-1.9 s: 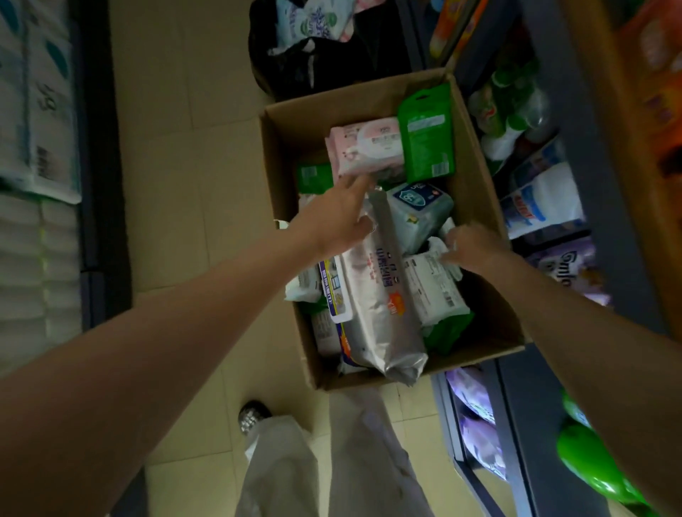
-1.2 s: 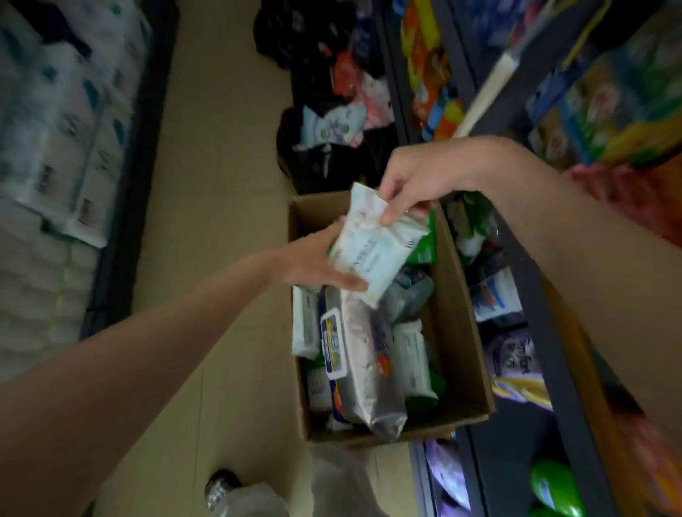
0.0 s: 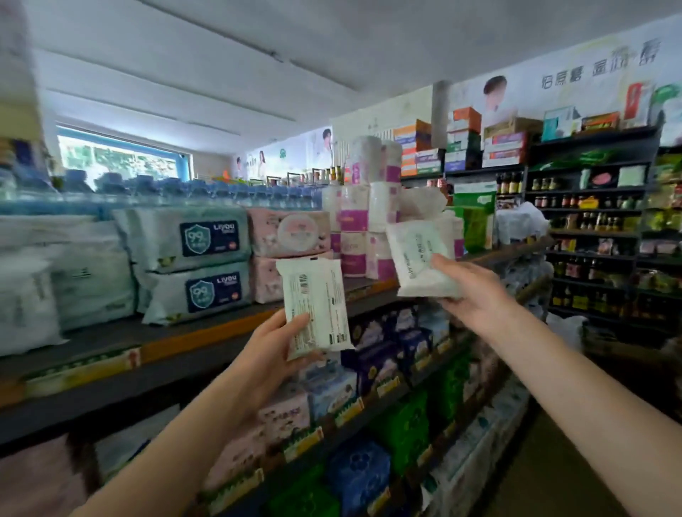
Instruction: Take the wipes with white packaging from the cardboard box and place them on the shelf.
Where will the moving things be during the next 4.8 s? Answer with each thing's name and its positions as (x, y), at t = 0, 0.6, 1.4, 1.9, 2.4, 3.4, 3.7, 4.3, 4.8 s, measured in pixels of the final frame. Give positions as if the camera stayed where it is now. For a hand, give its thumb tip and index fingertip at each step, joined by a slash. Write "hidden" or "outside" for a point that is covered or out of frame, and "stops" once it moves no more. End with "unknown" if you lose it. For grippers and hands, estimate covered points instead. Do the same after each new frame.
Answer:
small white wipes pack: (424, 257) (263, 216) (179, 270) (72, 278) (90, 295) hidden hidden hidden hidden
small white wipes pack: (314, 306) (219, 274) (124, 288) hidden hidden hidden hidden hidden hidden
left hand: (309, 315)/(318, 304) (196, 274)/(204, 247) (151, 245)/(155, 227) outside (28, 312)/(38, 280) outside outside outside outside
right hand: (425, 258)/(431, 259) (280, 209)/(274, 207) (166, 225)/(147, 218) (14, 263)/(9, 242) (88, 246)/(35, 232) outside outside outside outside

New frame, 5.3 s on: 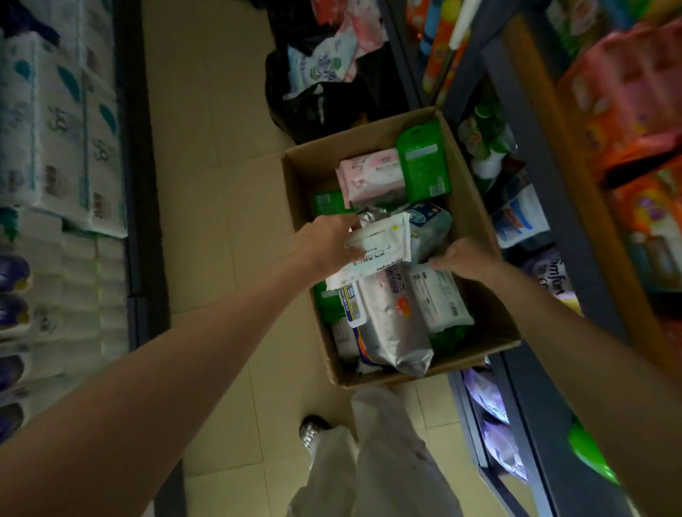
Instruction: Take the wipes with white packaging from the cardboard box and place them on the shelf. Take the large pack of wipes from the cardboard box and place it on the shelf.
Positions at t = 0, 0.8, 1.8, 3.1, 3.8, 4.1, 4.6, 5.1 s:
small white wipes pack: (373, 252) (243, 186) hidden hidden hidden hidden hidden hidden
small white wipes pack: (439, 296) (275, 111) hidden hidden hidden hidden hidden hidden
left hand: (363, 252)/(355, 229) (209, 157)/(227, 159) unknown
right hand: (426, 262)/(442, 270) (292, 124)/(245, 102) unknown

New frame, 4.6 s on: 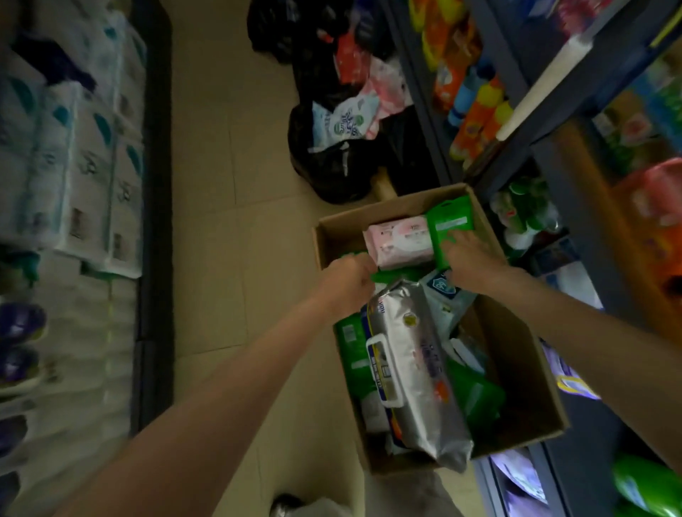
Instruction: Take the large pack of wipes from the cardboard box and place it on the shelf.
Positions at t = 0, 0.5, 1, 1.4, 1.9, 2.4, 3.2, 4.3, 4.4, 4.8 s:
large silver and blue wipes pack: (413, 373) (413, 373) (413, 373) (416, 372) (299, 238) hidden hidden hidden hidden hidden
left hand: (362, 279)/(370, 274) (373, 258)/(380, 253) (362, 291)/(369, 286) (351, 305)/(357, 297) (301, 296)/(282, 236) unknown
right hand: (449, 269)/(444, 246) (435, 245)/(438, 210) (379, 276)/(393, 284) (390, 297)/(399, 303) (278, 200)/(312, 198) unknown

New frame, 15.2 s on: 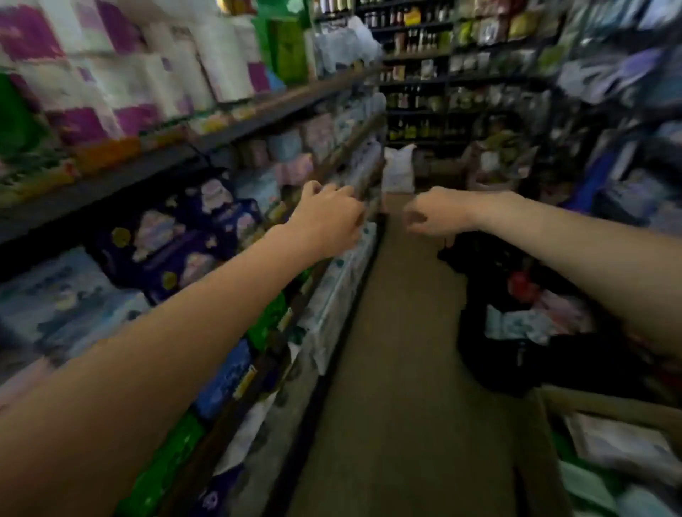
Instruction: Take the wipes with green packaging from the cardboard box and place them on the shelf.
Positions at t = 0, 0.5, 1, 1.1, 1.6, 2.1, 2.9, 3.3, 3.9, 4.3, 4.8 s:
small white wipes pack: (586, 485) (586, 485) (586, 485) (591, 493) (616, 503) outside outside outside hidden hidden hidden
green wipes pack: hidden outside outside outside outside (567, 508) (588, 429) (583, 424) (483, 281) (238, 122) outside
green wipes pack: hidden (630, 487) (630, 487) (630, 487) (630, 487) (630, 487) (632, 492) (628, 473) (516, 247) (323, 94) outside
left hand: (358, 223)/(356, 214) (605, 396)/(600, 391) (592, 453)/(595, 453) (589, 456)/(591, 457) (599, 482)/(594, 465) (581, 468)/(584, 473) (583, 423)/(569, 408) (578, 415)/(566, 400) (456, 267)/(458, 255) (213, 118)/(207, 99) outside
right hand: (406, 227)/(413, 231) outside (636, 513)/(627, 496) outside/(594, 482) outside/(603, 498) outside/(575, 509) (590, 485)/(575, 479) (625, 459)/(611, 444) (518, 255)/(530, 210) (320, 109)/(317, 104) outside

